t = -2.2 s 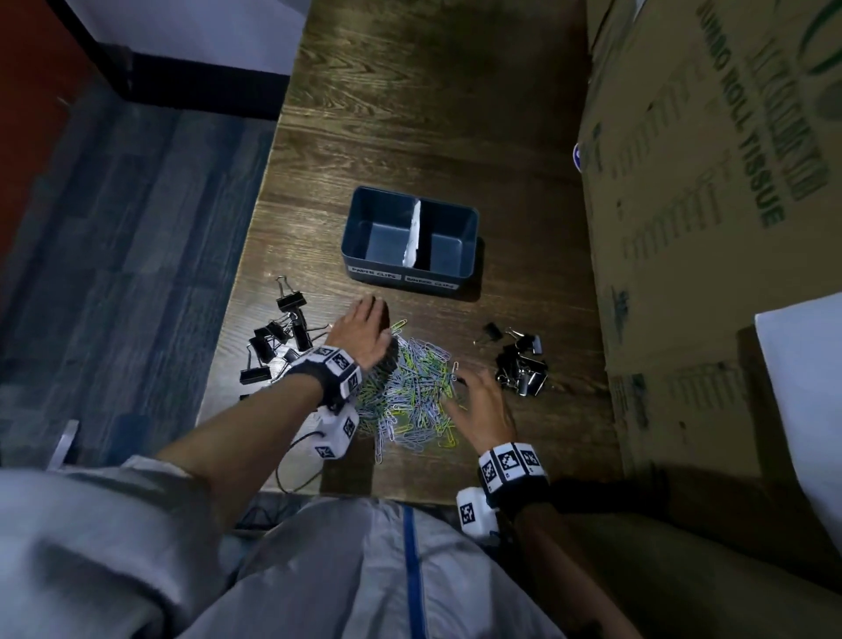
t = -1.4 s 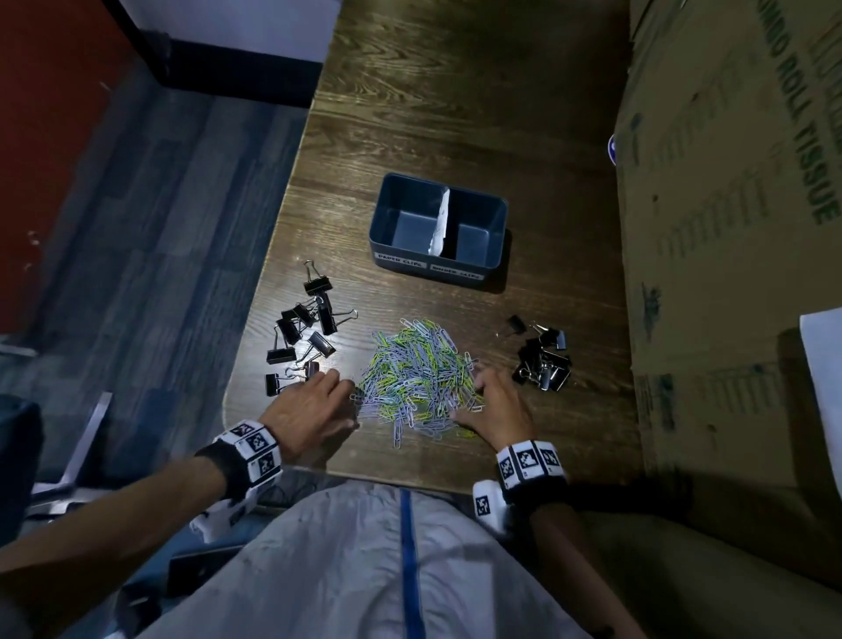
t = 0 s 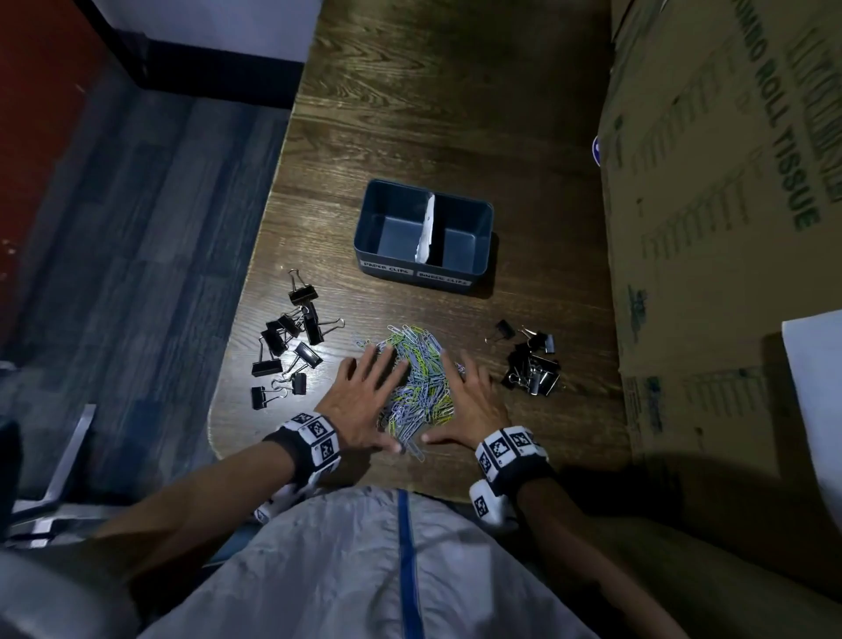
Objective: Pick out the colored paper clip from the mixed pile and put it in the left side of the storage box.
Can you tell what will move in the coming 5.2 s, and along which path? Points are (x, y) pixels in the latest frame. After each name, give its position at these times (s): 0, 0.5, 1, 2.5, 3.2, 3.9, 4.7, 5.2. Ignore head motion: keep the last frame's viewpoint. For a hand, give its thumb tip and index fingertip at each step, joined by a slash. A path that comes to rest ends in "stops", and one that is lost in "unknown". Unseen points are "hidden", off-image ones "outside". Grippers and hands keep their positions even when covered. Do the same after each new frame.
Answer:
small bunch of colored paper clips: hidden hidden hidden hidden hidden (447, 331) (420, 228) hidden
small bunch of colored paper clips: hidden hidden hidden hidden hidden hidden (382, 290) (395, 208)
left hand: (407, 447)/(405, 358) (392, 395)/(404, 358) (385, 361)/(389, 362) (425, 381)/(419, 330) (384, 366)/(389, 363) (382, 368)/(394, 359) (370, 291)/(379, 290) (393, 219)/(395, 203)
right hand: (424, 438)/(446, 352) (436, 390)/(439, 358) (460, 367)/(457, 359) (434, 350)/(432, 312) (442, 374)/(433, 362) (449, 338)/(448, 330) (426, 235)/(418, 223) (444, 371)/(438, 343)

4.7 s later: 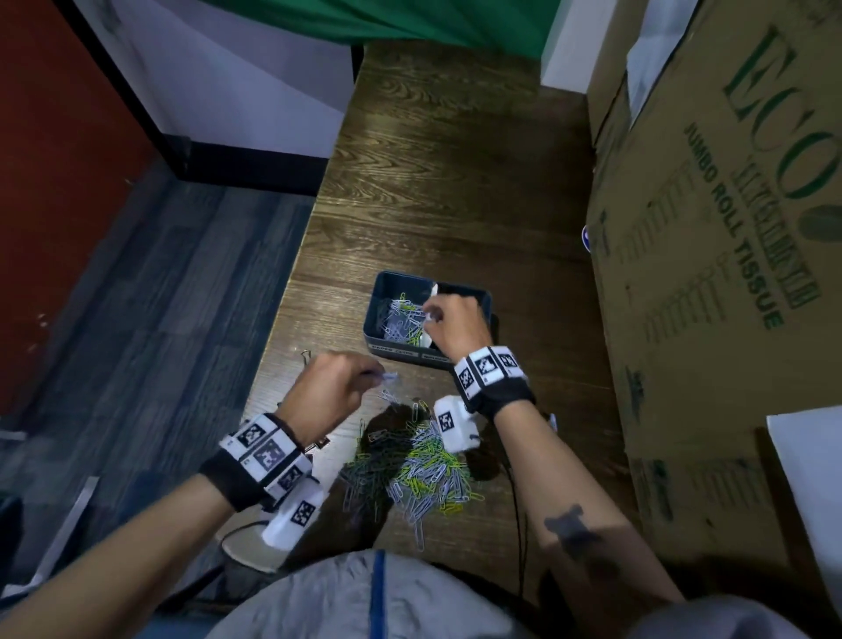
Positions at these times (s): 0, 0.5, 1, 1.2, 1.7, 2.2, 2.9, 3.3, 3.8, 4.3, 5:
small bunch of colored paper clips: (388, 378) (401, 301) hidden hidden hidden hidden hidden hidden hidden hidden hidden
left hand: (377, 380)/(385, 378) (399, 311)/(401, 296) (413, 449)/(408, 401) (414, 470)/(418, 427) (366, 520)/(401, 451) (375, 470)/(403, 450) (397, 388)/(403, 387) (411, 300)/(410, 288) (379, 412)/(379, 409) (357, 513)/(346, 486) (385, 484)/(373, 457)
right hand: (429, 323)/(422, 312) (448, 452)/(443, 423) (440, 490)/(448, 427) (439, 474)/(432, 421) (430, 518)/(435, 427) (448, 458)/(433, 445) (455, 437)/(447, 432) (441, 390)/(435, 384) (414, 320)/(405, 300) (442, 520)/(458, 504) (437, 490)/(451, 460)

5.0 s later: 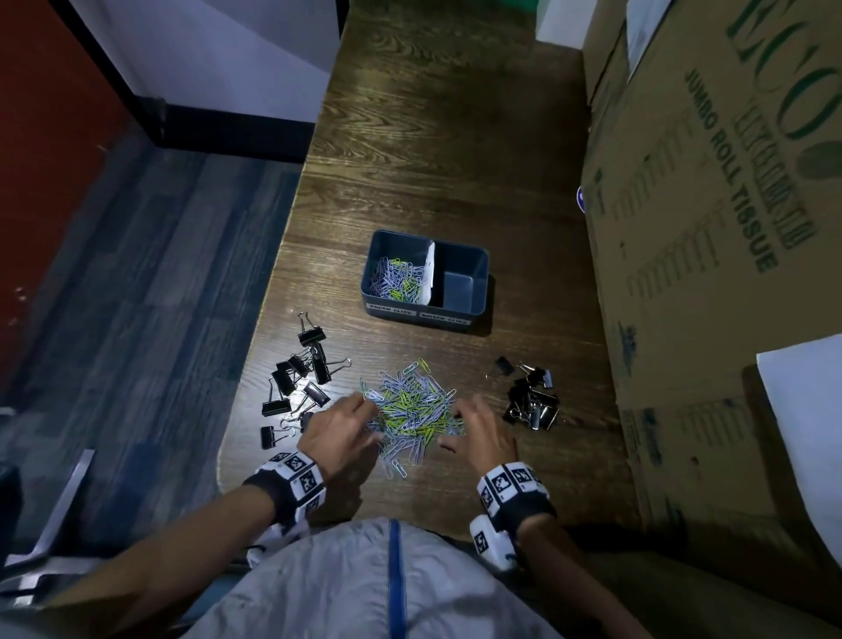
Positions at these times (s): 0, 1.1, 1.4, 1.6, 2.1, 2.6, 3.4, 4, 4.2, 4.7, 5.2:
left hand: (387, 438)/(374, 412) (372, 373)/(387, 374) (402, 261)/(406, 260) (397, 259)/(397, 238) (390, 392)/(385, 355) (385, 430)/(409, 388) (388, 356)/(399, 353) (388, 294)/(395, 292) (377, 368)/(383, 338) (383, 445)/(402, 392) (367, 427)/(387, 402)
right hand: (437, 442)/(450, 415) (458, 404)/(452, 400) (446, 385)/(445, 387) (437, 333)/(436, 331) (413, 292)/(406, 272) (439, 431)/(424, 383) (444, 415)/(440, 410) (438, 308)/(432, 301) (413, 261)/(408, 245) (427, 439)/(406, 373) (444, 411)/(426, 401)

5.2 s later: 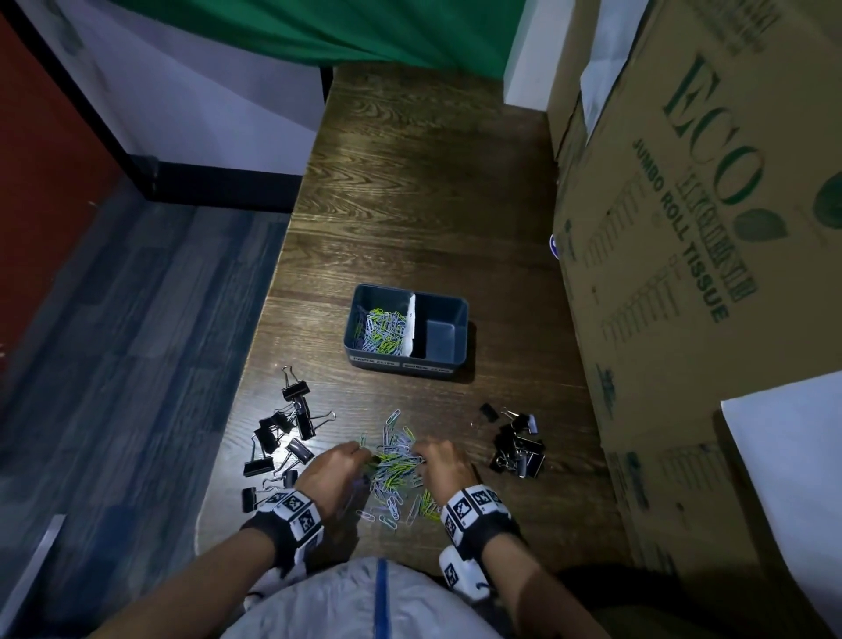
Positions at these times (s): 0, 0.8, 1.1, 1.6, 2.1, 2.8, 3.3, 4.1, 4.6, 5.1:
small bunch of colored paper clips: hidden (418, 412) (409, 320) hidden hidden hidden hidden hidden hidden hidden
left hand: (352, 483)/(372, 456) (386, 317)/(384, 302) (365, 381)/(370, 375) (377, 504)/(396, 437) (381, 474)/(386, 460) (373, 377)/(377, 375) (356, 358)/(367, 350) (333, 503)/(335, 455) (352, 481)/(355, 446) (344, 514)/(365, 470)
right hand: (430, 463)/(411, 453) (418, 414)/(416, 415) (401, 325)/(401, 316) (421, 491)/(416, 428) (438, 479)/(413, 451) (427, 450)/(424, 442) (390, 325)/(392, 316) (442, 525)/(445, 456) (427, 488)/(432, 450) (414, 484)/(421, 459)

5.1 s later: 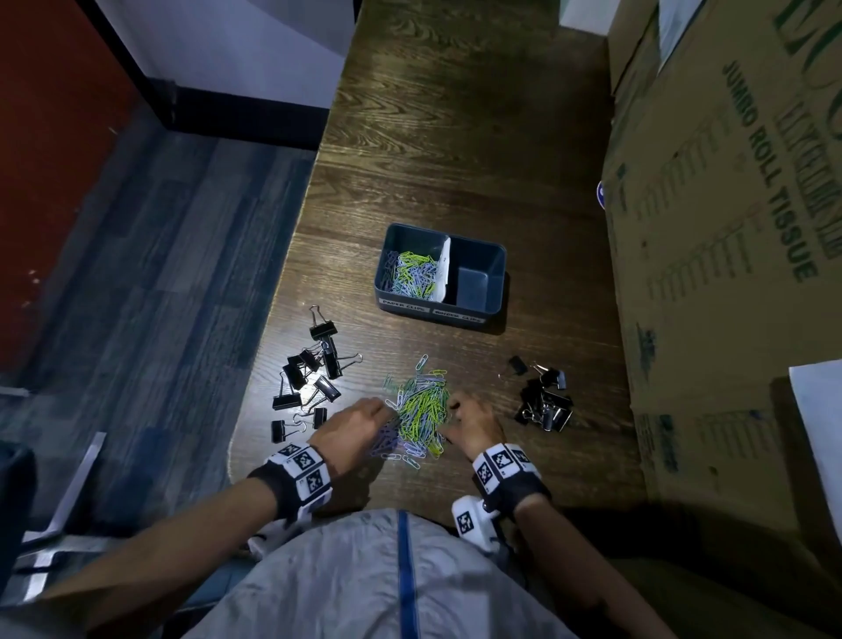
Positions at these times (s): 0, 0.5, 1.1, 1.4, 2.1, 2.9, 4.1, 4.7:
left hand: (369, 452)/(391, 412) (391, 447)/(383, 442) (410, 450)/(415, 363) (409, 425)/(425, 362) (395, 391)/(403, 388) (395, 334)/(403, 328) (406, 419)/(408, 404) (408, 333)/(414, 335)
right hand: (438, 429)/(446, 406) (423, 459)/(424, 387) (417, 459)/(436, 366) (426, 433)/(429, 370) (463, 406)/(452, 405) (442, 278)/(439, 276) (451, 424)/(444, 389) (461, 421)/(458, 416)

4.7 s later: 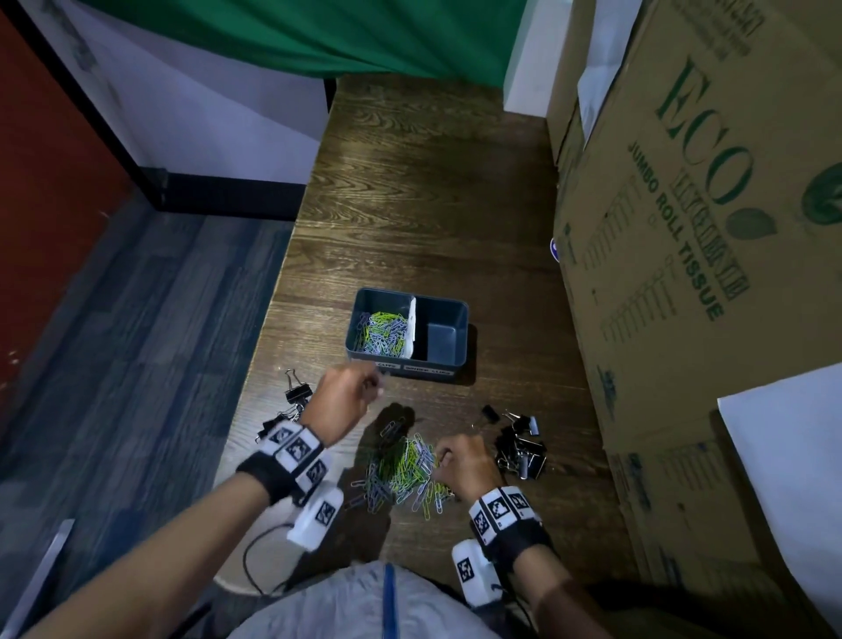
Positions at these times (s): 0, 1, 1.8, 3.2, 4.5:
pile of colored paper clips: (405, 472) (405, 467) (406, 478) (400, 491) (402, 465)
left hand: (376, 390)/(383, 392) (383, 485)/(375, 427) (384, 475)/(398, 464) (352, 484)/(369, 454) (378, 488)/(395, 454)
right hand: (436, 475)/(432, 470) (429, 440)/(429, 410) (444, 471)/(429, 456) (413, 398)/(408, 383) (425, 486)/(406, 451)

